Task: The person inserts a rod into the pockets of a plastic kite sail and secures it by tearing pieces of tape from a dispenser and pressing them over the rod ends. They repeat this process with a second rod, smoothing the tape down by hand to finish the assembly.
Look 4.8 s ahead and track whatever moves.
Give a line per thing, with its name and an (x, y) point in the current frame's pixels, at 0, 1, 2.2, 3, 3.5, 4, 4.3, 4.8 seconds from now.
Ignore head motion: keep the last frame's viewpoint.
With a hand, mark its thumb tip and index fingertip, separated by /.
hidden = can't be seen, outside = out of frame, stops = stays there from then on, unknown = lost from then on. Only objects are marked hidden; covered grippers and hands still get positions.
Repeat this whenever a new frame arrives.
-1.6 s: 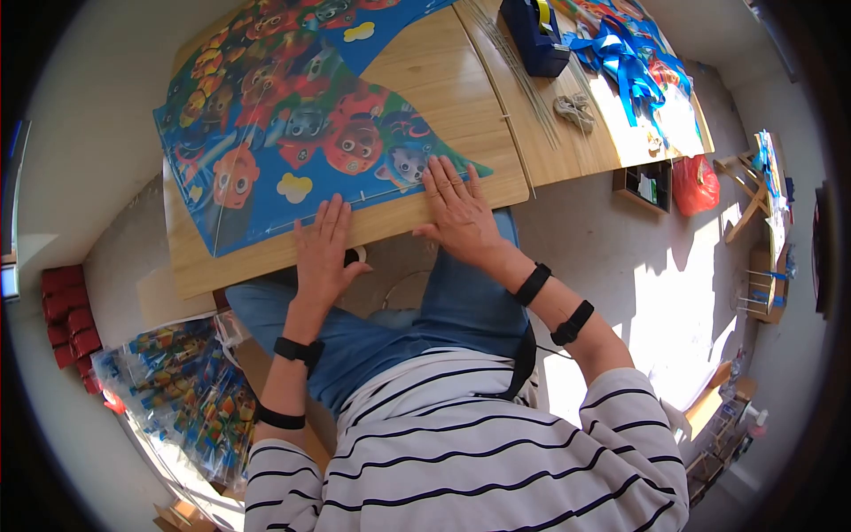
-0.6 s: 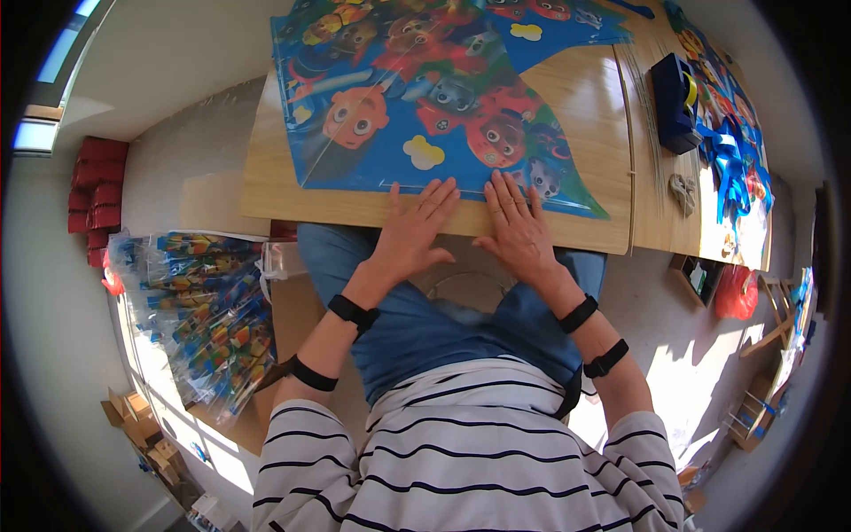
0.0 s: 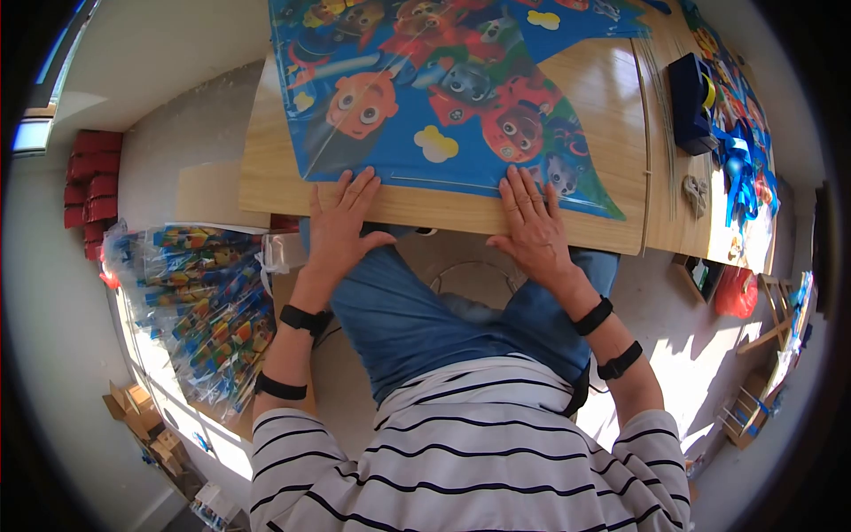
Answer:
blue cartoon-printed plastic kite sail: (449, 68) (461, 61) (481, 60) (484, 64) stops
thin pale kite rod: (484, 189) (502, 192) (488, 193) stops
left hand: (386, 237)/(376, 178) (481, 194)/(482, 186) (600, 202)/(598, 197) (608, 203)/(608, 198) (605, 207)/(607, 202) (602, 191)/(602, 185) (609, 192)/(603, 188) (608, 206)/(608, 199)
right hand: (495, 243)/(507, 182) (617, 204)/(622, 192) (619, 209)/(623, 210) (625, 196)/(626, 195) (629, 196)/(628, 193) (619, 212)/(617, 204) (625, 215)/(625, 210) (625, 204)/(626, 203)

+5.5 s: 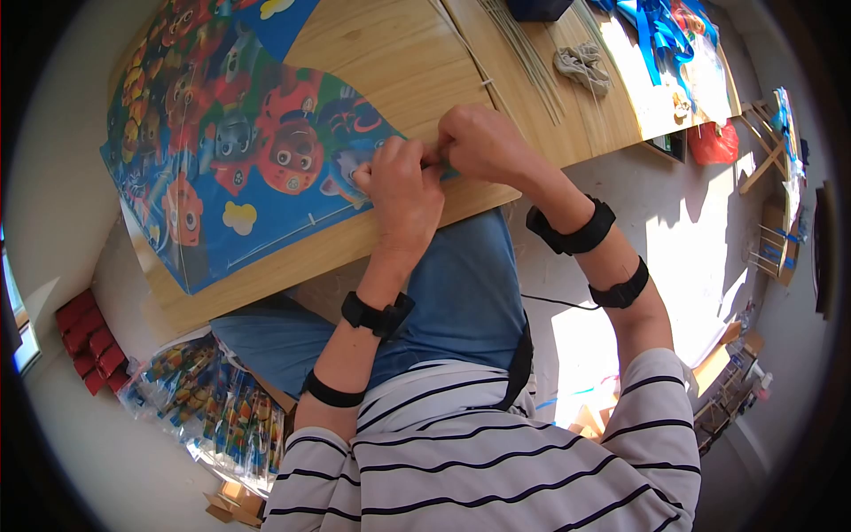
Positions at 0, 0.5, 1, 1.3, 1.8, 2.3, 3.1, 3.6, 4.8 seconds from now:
left hand: (432, 165)/(432, 164) (429, 167)/(431, 164) (433, 169)/(433, 158) (433, 165)/(438, 153) (430, 164)/(439, 147) (431, 164)/(434, 142) (432, 171)/(429, 144) (430, 171)/(428, 161) (435, 179)/(436, 169)
right hand: (451, 148)/(452, 146) (443, 150)/(456, 148) (446, 150)/(454, 147) (449, 151)/(454, 149) (441, 154)/(450, 151) (443, 151)/(451, 152) (447, 151)/(461, 147) (438, 160)/(457, 160) (461, 157)/(467, 158)

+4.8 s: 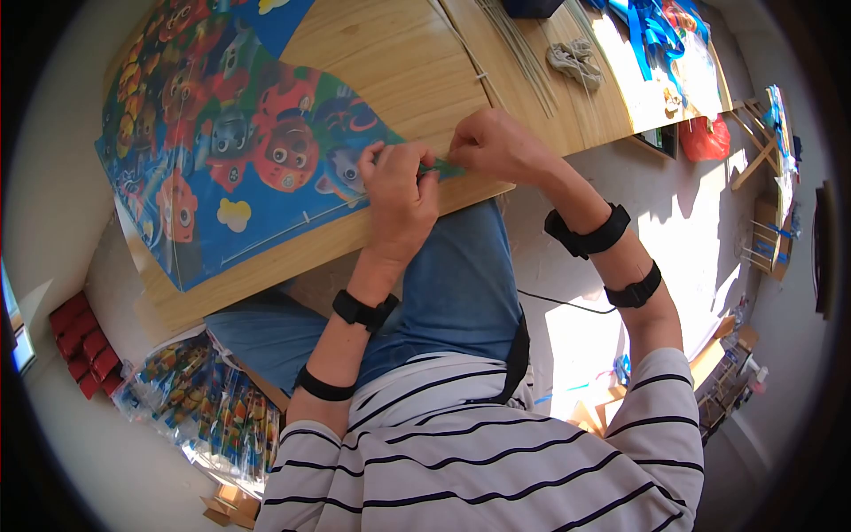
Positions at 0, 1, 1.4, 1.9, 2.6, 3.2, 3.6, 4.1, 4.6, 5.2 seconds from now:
right hand: (455, 150)/(461, 151) (449, 154)/(453, 153) (447, 154)/(454, 151) (456, 153)/(452, 154) (460, 166)/(448, 164) (454, 167)/(445, 167) (455, 163)/(450, 161) (457, 162)/(448, 164) (457, 162)/(448, 165) (466, 151)/(463, 145)

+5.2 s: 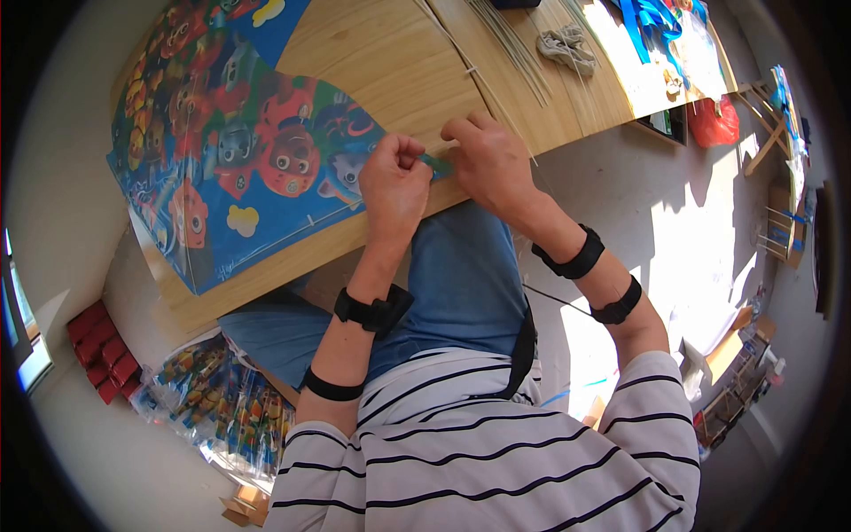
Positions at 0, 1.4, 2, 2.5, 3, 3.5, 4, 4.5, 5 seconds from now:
right hand: (458, 147)/(454, 140) (444, 171)/(436, 168) (446, 164)/(441, 163) (451, 165)/(439, 160) (450, 163)/(440, 161) (450, 159)/(446, 157) stops

